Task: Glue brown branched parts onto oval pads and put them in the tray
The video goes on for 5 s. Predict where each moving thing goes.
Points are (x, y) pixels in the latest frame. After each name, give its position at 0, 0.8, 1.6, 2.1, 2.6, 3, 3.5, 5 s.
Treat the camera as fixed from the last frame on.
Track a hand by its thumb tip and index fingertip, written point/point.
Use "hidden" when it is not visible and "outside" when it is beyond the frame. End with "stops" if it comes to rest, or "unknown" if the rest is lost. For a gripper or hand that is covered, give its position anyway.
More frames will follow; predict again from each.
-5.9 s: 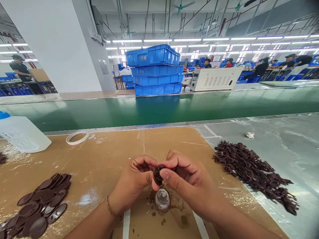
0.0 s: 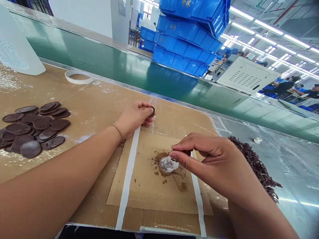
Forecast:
brown oval pad: (151, 112) (163, 117) (191, 129) (193, 130) (191, 129) (191, 130) (190, 130) (178, 126)
brown branched part: (174, 158) (206, 128) (208, 128) (206, 129) (198, 129) (193, 130) (191, 131) (179, 127)
left hand: (155, 109)/(155, 109) (170, 116)/(165, 113) (195, 135)/(192, 122) (198, 133)/(197, 122) (197, 132)/(194, 123) (196, 133)/(192, 124) (197, 133)/(192, 126) (186, 125)/(175, 120)
right hand: (171, 153)/(170, 155) (213, 119)/(211, 119) (215, 117)/(210, 118) (205, 121)/(211, 119) (199, 126)/(203, 125) (199, 129)/(201, 129) (196, 127)/(198, 132) (186, 118)/(186, 127)

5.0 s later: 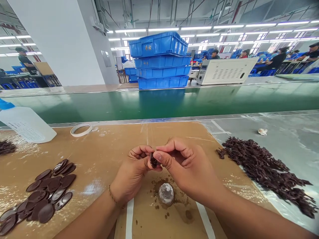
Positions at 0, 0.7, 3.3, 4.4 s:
brown oval pad: (153, 160) (156, 164) (163, 165) (158, 164)
brown branched part: (155, 161) (158, 164) (164, 166) (159, 165)
right hand: (155, 153)/(159, 160) (159, 159)/(166, 165) (157, 158)/(162, 159) (160, 157)/(161, 159)

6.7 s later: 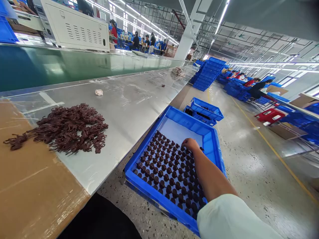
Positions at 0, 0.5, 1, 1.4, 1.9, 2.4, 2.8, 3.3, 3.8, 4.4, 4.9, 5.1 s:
brown branched part: hidden hidden (11, 138) outside hidden hidden hidden hidden hidden hidden hidden hidden

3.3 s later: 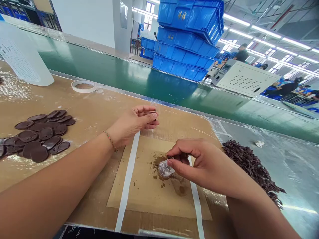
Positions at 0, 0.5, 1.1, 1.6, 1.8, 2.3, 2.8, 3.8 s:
brown oval pad: (155, 115) (161, 116) (181, 128) (182, 131) stops
brown branched part: (170, 161) (193, 141) (198, 129) (190, 131) (187, 132) stops
left hand: (158, 114)/(158, 110) (166, 122)/(164, 108) (183, 135)/(187, 122) (184, 139)/(190, 126) (183, 138)/(189, 126) (185, 138)/(191, 126) (184, 138)/(189, 129) (184, 139)/(186, 133)
right hand: (172, 162)/(170, 166) (193, 132)/(190, 132) (199, 129)/(196, 124) (191, 132)/(186, 126) (189, 134)/(186, 128) (189, 136)/(186, 132) (188, 134)/(184, 132) (191, 128)/(185, 131)

